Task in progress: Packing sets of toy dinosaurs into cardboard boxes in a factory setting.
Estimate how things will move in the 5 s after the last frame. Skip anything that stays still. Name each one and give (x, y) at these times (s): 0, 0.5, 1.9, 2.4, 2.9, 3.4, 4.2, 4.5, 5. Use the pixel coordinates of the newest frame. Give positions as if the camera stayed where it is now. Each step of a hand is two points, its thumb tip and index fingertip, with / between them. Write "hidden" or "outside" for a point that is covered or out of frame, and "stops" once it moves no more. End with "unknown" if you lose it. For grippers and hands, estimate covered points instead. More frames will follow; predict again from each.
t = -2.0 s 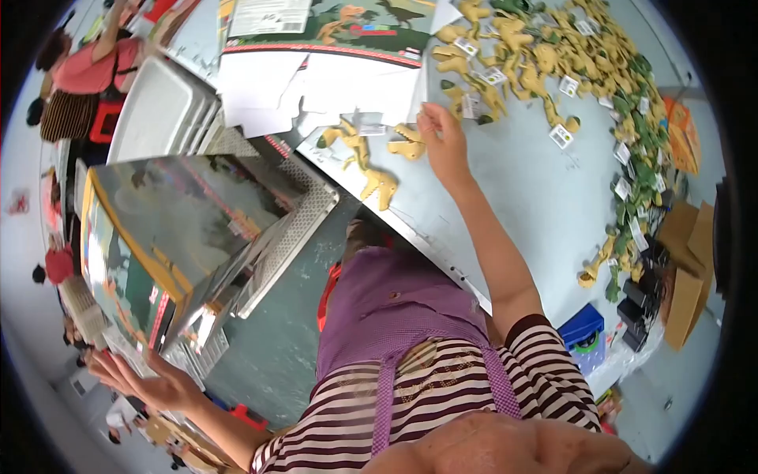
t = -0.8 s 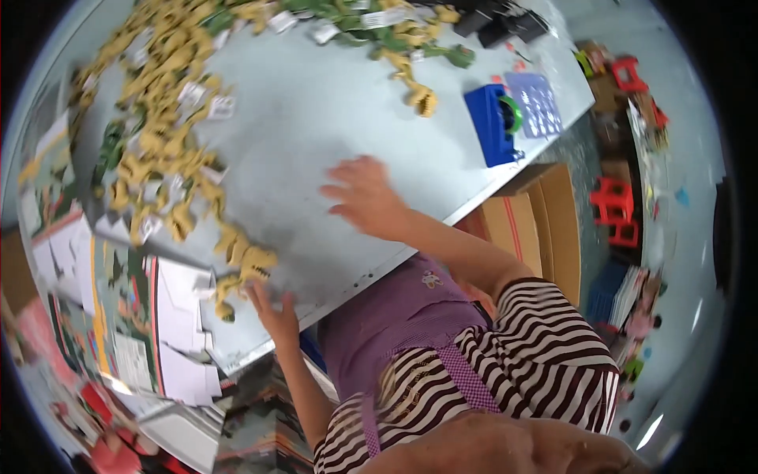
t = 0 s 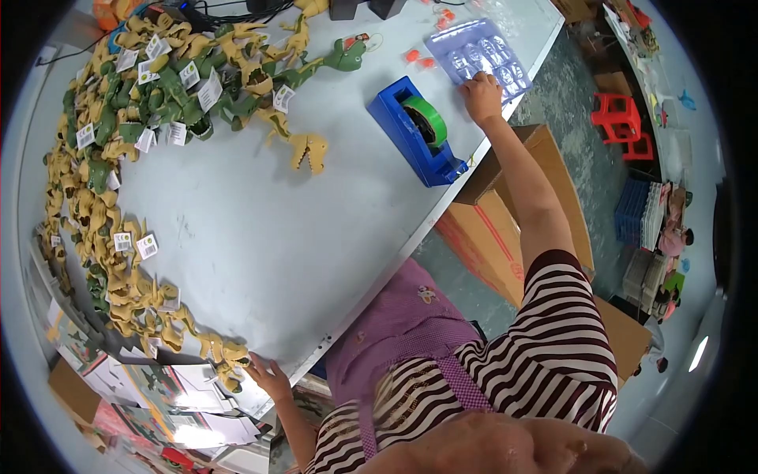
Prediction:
stack of clear bluish plastic trays: (478, 62) (492, 60) (249, 309) (247, 293) (253, 298) (274, 318) (218, 358) (203, 373) (165, 376)
single clear plastic tray: hidden hidden hidden hidden hidden (384, 190) (309, 217) (278, 305) (242, 279)
left hand: (269, 365)/(248, 353) (271, 361)/(249, 351) (272, 370)/(267, 327) (295, 346)/(274, 325) (280, 332)/(259, 316) (256, 366)/(235, 342) (212, 415)/(201, 410) (203, 427)/(193, 420) (198, 396)/(188, 396)
right hand: (461, 89)/(465, 88) (507, 63)/(514, 68) (312, 354)/(307, 351) (311, 345)/(307, 339) (293, 331)/(298, 331) (345, 190)/(343, 199) (331, 219)/(337, 225) (309, 299)/(319, 296) (285, 333)/(293, 332)

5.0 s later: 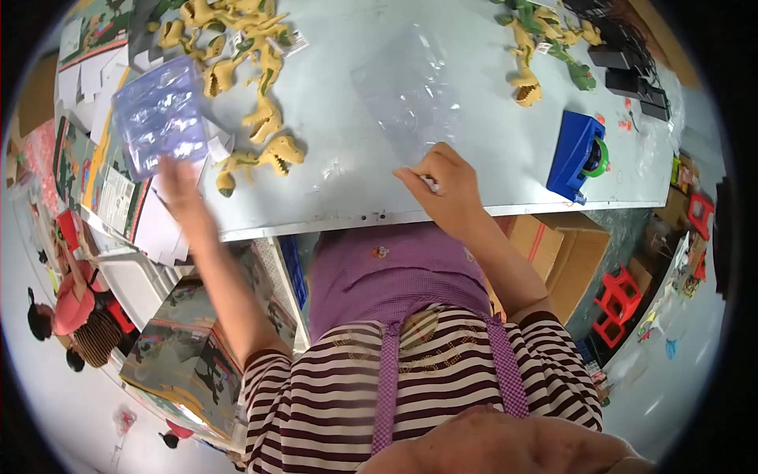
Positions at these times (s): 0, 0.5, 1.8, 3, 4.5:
single clear plastic tray: (409, 95) (358, 123) (411, 138) (387, 134) (387, 134)
bunch of green and yellow toy dinosaurs: (531, 19) (531, 19) (531, 15) outside (421, 18)
left hand: (184, 163)/(163, 159) (323, 163)/(313, 146) (337, 149)/(329, 112) (336, 78)/(326, 53) (323, 86)/(310, 66)
right hand: (403, 173)/(420, 180) (360, 202)/(361, 190) (509, 31)/(534, 22) unknown

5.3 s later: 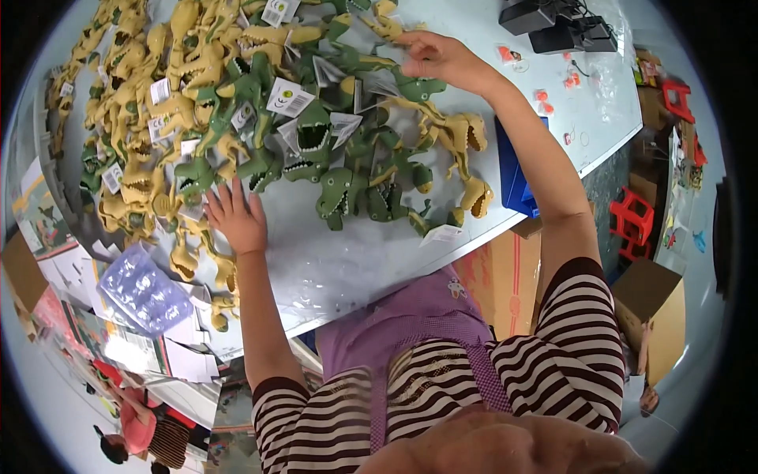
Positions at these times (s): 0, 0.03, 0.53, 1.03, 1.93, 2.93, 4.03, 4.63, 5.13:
single clear plastic tray: (322, 263) (322, 263) (322, 263) (322, 263) (329, 264) (314, 276) (295, 287) (309, 290) (309, 290)
green toy dinosaur: (403, 76) (402, 74) (461, 89) (335, 281) (241, 300) (268, 314) (352, 295) (348, 300) (357, 306)
left hand: (250, 196)/(233, 177) (250, 195)/(233, 177) (250, 184)/(234, 167) (337, 292)/(334, 261) (244, 311)/(251, 278) (287, 322)/(276, 287) (345, 285)/(335, 268) (341, 285)/(337, 264) (327, 285)/(311, 252)
right hand: (402, 66)/(393, 43) (405, 77)/(394, 47) (473, 100)/(471, 74) (377, 279)/(356, 268) (355, 283)/(354, 259) (365, 277)/(356, 267) (348, 255)/(334, 244) (350, 249)/(339, 233) (350, 246)/(342, 231)

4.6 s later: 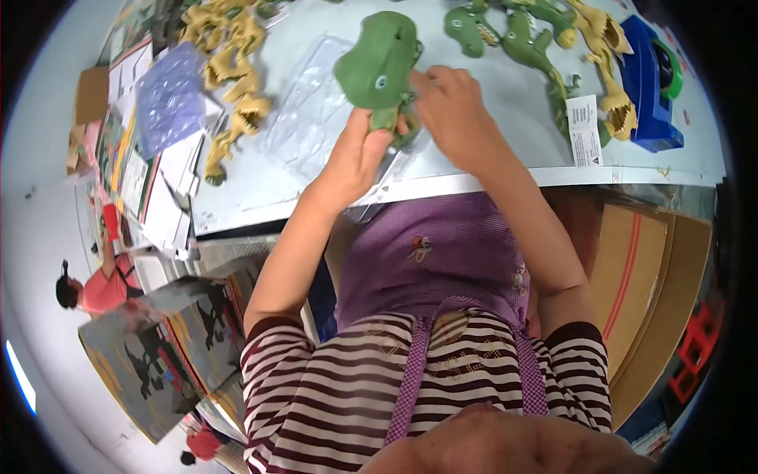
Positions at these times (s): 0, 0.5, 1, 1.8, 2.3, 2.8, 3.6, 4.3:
green toy dinosaur: outside outside outside (207, 63) (242, 163) (312, 272) (268, 190) (248, 180)
left hand: (386, 133)/(393, 108) (361, 92)/(361, 53) outside (157, 125)/(157, 108) (159, 170)/(176, 147) (252, 291)/(295, 218) (233, 209)/(258, 183) (226, 197)/(245, 174)
right hand: (420, 109)/(412, 77) (422, 102)/(416, 73) (424, 116)/(422, 90) (437, 102)/(436, 75) (436, 98)/(431, 72) (445, 98)/(439, 69) (443, 96)/(435, 66) (439, 99)/(438, 78)

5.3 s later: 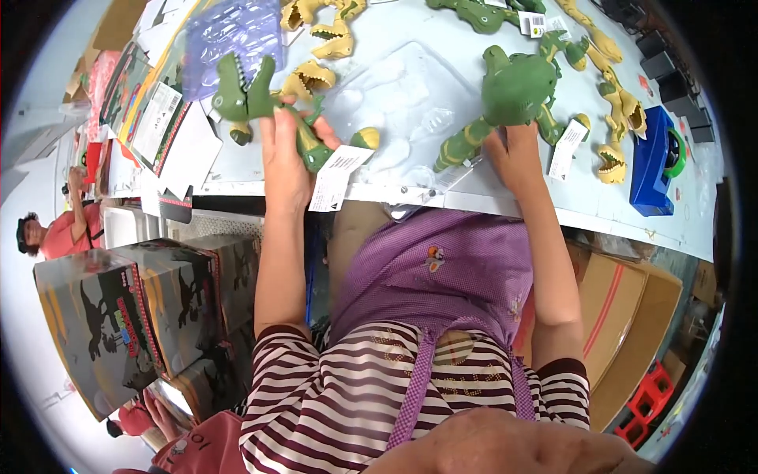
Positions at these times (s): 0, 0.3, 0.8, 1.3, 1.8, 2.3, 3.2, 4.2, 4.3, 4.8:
green toy dinosaur: (284, 116) (315, 96) (299, 104) (308, 99) (381, 62) (445, 52) (477, 57) (492, 44) (450, 49) (401, 58)
left hand: (279, 108)/(297, 101) (308, 91)/(337, 84) (293, 103)/(319, 87) (295, 101)/(324, 82) (385, 69)/(398, 56) (451, 75)/(439, 67) (468, 87)/(461, 71) (490, 91)/(482, 84) (452, 88)/(449, 81) (422, 86)/(415, 90)
right hand: (487, 132)/(492, 113) (500, 130)/(490, 106) (498, 128)/(489, 106) (498, 129)/(489, 104) (494, 130)/(486, 106) (484, 135)/(486, 119) (490, 127)/(489, 104) (488, 139)/(492, 123) (464, 138)/(466, 123) (459, 131)/(455, 107)

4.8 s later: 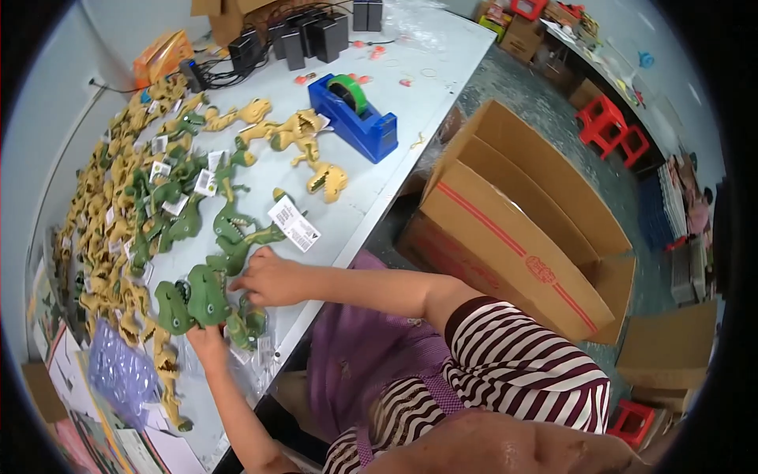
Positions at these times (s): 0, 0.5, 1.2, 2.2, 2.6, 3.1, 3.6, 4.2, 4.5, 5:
green toy dinosaur: (180, 314) (180, 307) (192, 291) (193, 299) stops
green toy dinosaur: hidden hidden hidden (141, 250) (141, 250) (159, 227) (131, 348) (156, 347) (142, 356) (177, 312)
left hand: (207, 308)/(210, 311) (204, 312)/(204, 306) (212, 297)/(221, 298) (159, 321)/(134, 312) (149, 315)/(130, 303) (178, 244)/(163, 228) (108, 374)/(112, 343) (137, 362)/(122, 366) (130, 347)/(119, 335) (196, 327)/(170, 303)
right hand: (253, 299)/(236, 289) (248, 297)/(237, 292) (262, 285)/(248, 273) (264, 267)/(250, 260) (264, 268)/(251, 261) (266, 274)/(249, 267) (263, 271)/(246, 263) (263, 272)/(246, 260) (264, 272)/(246, 260) (268, 270)/(252, 261)

